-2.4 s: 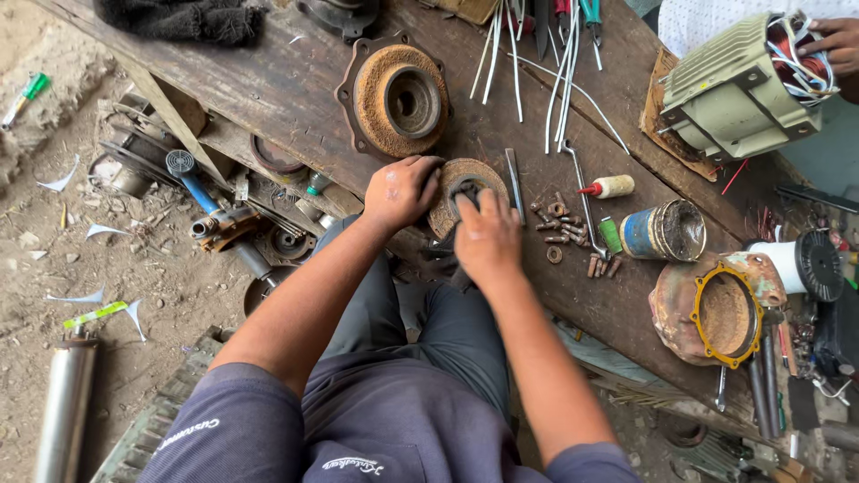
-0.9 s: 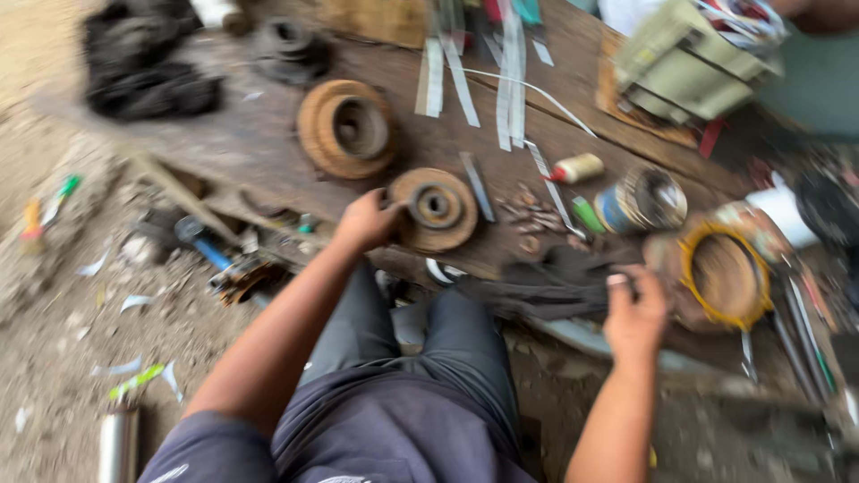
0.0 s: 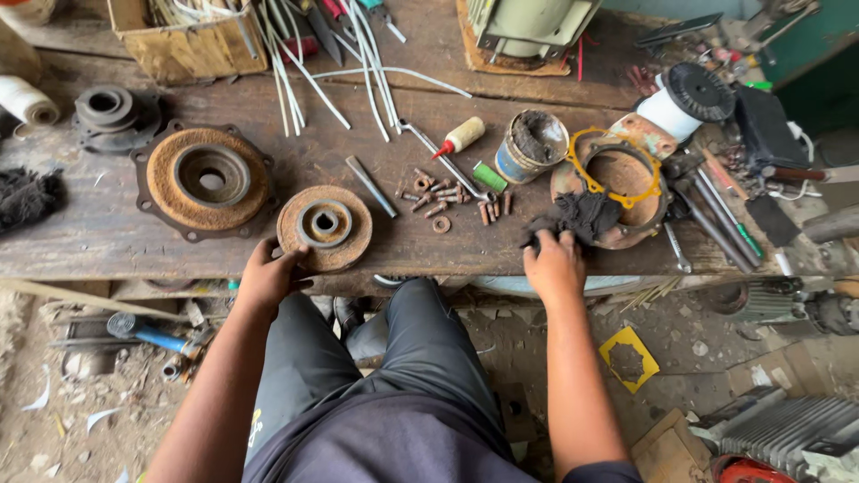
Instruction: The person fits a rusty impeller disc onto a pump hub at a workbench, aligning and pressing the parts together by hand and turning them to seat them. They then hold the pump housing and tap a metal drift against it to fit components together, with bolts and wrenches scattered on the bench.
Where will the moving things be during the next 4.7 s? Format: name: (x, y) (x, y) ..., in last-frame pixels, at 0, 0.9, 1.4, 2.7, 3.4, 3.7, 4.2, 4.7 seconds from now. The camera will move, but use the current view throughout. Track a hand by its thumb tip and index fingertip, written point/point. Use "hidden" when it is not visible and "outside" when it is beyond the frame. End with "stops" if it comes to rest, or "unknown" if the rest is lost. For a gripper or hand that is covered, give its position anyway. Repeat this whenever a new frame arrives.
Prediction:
rusty impeller disc: (323, 228) (322, 230) (313, 230) (285, 235) (399, 200) (333, 211) (277, 242) (327, 234)
small black rag: (577, 217) (534, 234) (523, 237) stops
yellow ring gasket: (615, 166) (615, 166) (612, 165) (778, 182) outside outside outside hidden
left hand: (303, 246)/(290, 239) (300, 251)/(295, 243) (292, 250)/(287, 245) (333, 61)/(332, 49) outside/(629, 2) outside (252, 245)/(250, 240) (301, 255)/(294, 250)
right hand: (525, 247)/(538, 236) (529, 243)/(537, 224) (596, 193)/(618, 174) (782, 193)/(784, 193) outside outside (683, 270)/(698, 262) (409, 253)/(421, 221)

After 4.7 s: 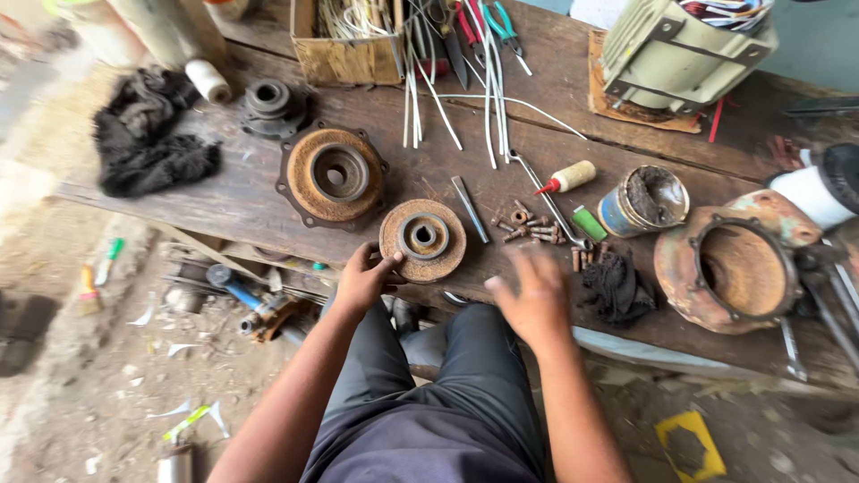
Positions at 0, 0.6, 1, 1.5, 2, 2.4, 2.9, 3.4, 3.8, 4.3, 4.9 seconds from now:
rusty impeller disc: (423, 240) (439, 240) (437, 239) (413, 268) (214, 268) (342, 250) (459, 237) (504, 263) (507, 261) (481, 197) (476, 206)
rusty flanged pump hub plate: (334, 174) (334, 174) (334, 174) (334, 174) (334, 174) (334, 174) (334, 174) (355, 177) (408, 229) (436, 223) (444, 225)
small black rag: (617, 290) (614, 281) (592, 284) (594, 291) stops
left hand: (397, 255)/(390, 248) (414, 256)/(405, 247) (400, 253)/(392, 245) (394, 274)/(385, 265) (196, 296)/(195, 294) (304, 282)/(318, 274) (420, 281)/(426, 274) (313, 148)/(323, 169) (368, 215)/(375, 218) (412, 229)/(411, 237) (413, 227)/(413, 218)
right hand: (499, 279)/(518, 251) (609, 291)/(631, 276) (570, 283)/(589, 270) (529, 288)/(540, 266) (492, 283)/(500, 262) (395, 307)/(413, 216) (497, 268)/(476, 218) (551, 259)/(524, 228) (557, 245)/(527, 221) (486, 193)/(487, 158) (466, 218)/(479, 169)

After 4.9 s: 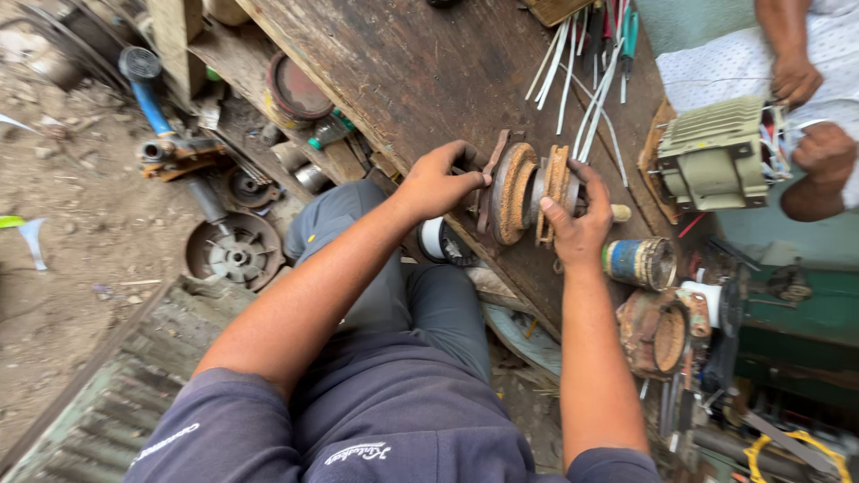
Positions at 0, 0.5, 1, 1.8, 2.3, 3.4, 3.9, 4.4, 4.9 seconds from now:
rusty impeller disc: (554, 196) (561, 206) (559, 207) (543, 202) (531, 199) (508, 190) (501, 186) stops
rusty flanged pump hub plate: (507, 192) (514, 199) (518, 203) (508, 196) (500, 196) (466, 180) (456, 171) stops
left hand: (487, 179)/(479, 166) (515, 143)/(503, 130) (521, 155)/(508, 132) (516, 198)/(519, 131) (506, 164)/(503, 115) (470, 153)/(477, 111) (455, 142)/(459, 127) (456, 141)/(453, 123) (467, 128)/(466, 145)
right hand: (545, 203)/(573, 164) (547, 214)/(582, 178) (542, 217)/(577, 179) (554, 196)/(571, 171) (543, 183)/(560, 175) (487, 217)/(535, 163) (462, 217)/(514, 166) (466, 209)/(521, 164) (454, 229)/(505, 169)

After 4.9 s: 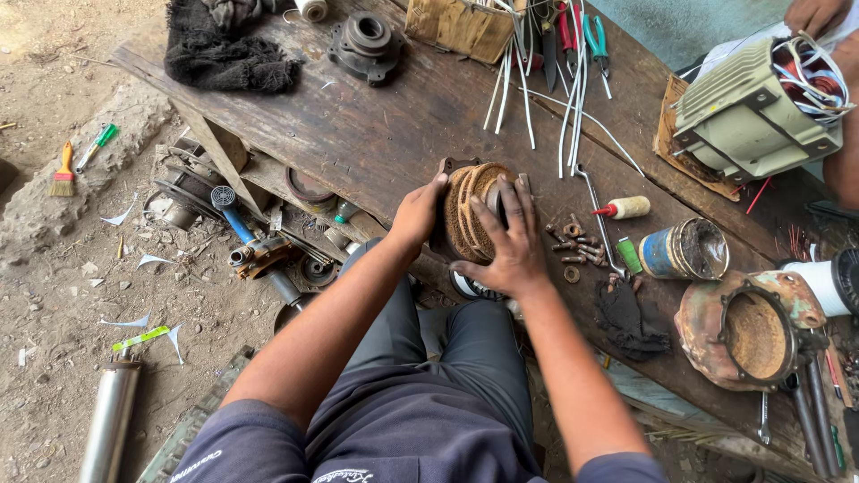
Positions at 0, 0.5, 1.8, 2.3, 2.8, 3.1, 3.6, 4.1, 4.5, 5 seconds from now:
rusty impeller disc: (483, 211) (484, 212) (477, 206) (473, 197) (469, 200) (466, 204) (464, 199) (469, 208) (462, 221) (469, 211)
rusty flanged pump hub plate: (456, 208) (454, 207) (452, 197) (453, 192) (447, 196) (443, 199) (436, 198) (473, 231) (467, 224) (467, 224)
left hand: (444, 173)/(458, 186) (439, 177)/(452, 191) (426, 180)/(434, 190) (427, 174)/(442, 191) (426, 175)/(433, 185) (418, 182)/(423, 193) (411, 173)/(404, 169) (476, 175)/(462, 149) (468, 198)/(457, 163) (467, 183)/(462, 157)
right hand: (454, 263)/(478, 197) (459, 248)/(502, 187) (439, 227)/(490, 183) (433, 208)/(479, 169) (434, 219)/(469, 176) (427, 228)/(461, 183) (423, 222)/(467, 178) (498, 226)/(505, 196) (490, 241)/(497, 221) (485, 219)/(507, 196)

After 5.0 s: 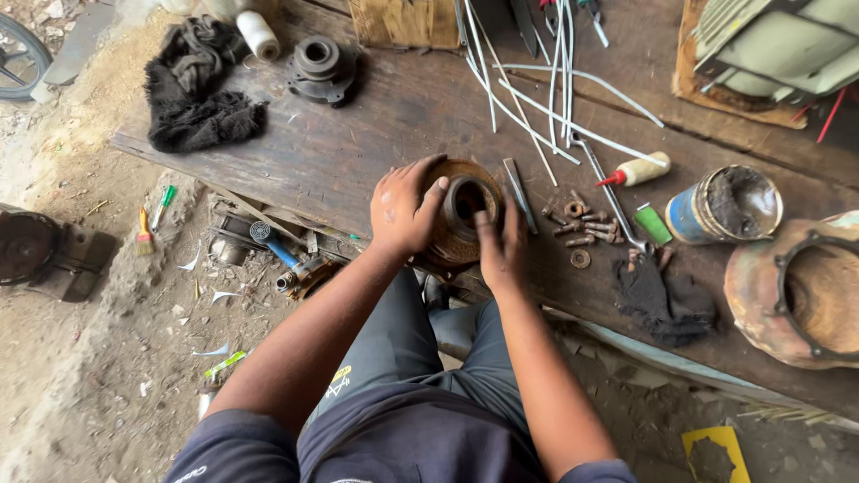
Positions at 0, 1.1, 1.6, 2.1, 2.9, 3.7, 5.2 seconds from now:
rusty impeller disc: (460, 208) (459, 199) (453, 207) (453, 209) (454, 195) (450, 206) (447, 191)
left hand: (445, 182)/(439, 155) (454, 170)/(451, 145) (456, 200)/(439, 164) (441, 205)/(432, 166) (452, 154)/(460, 154) (438, 160)/(452, 162) (452, 172)/(405, 161)
right hand: (480, 213)/(505, 181) (419, 228)/(464, 173) (415, 244)/(453, 193) (413, 255)/(440, 199) (418, 220)/(454, 171) (410, 240)/(437, 188) (464, 163)/(452, 169)

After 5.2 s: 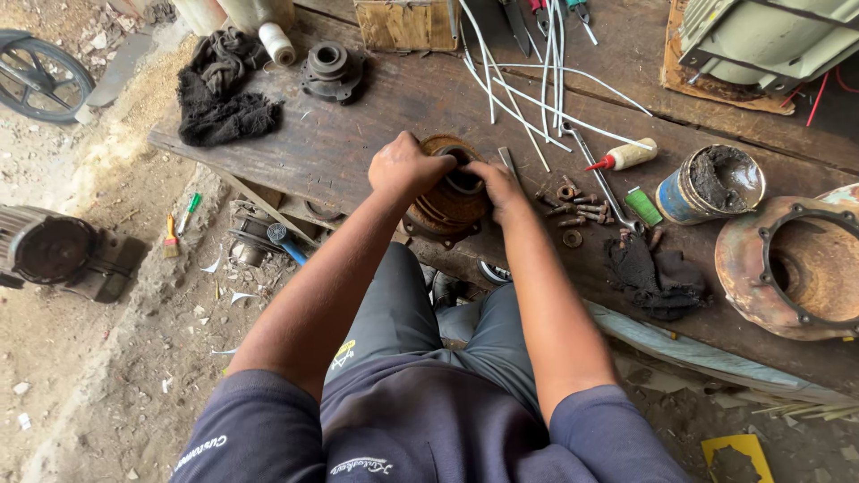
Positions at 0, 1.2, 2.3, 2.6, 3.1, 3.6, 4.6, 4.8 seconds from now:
rusty impeller disc: (450, 182) (440, 169) (434, 165) (434, 164) (437, 167) (489, 235) (514, 295) (514, 294)
left hand: (453, 163)/(410, 155) (430, 62)/(403, 96) (434, 138)/(398, 132) (423, 108)/(400, 140) (414, 114)/(400, 140) (468, 204)/(444, 207) (486, 336)/(490, 302) (488, 335)/(491, 295)
right hand: (465, 156)/(455, 163) (451, 160)/(462, 143) (449, 123)/(471, 133) (453, 120)/(457, 144) (462, 128)/(456, 138) (523, 214)/(527, 217) (540, 337)/(561, 308) (538, 334)/(562, 305)

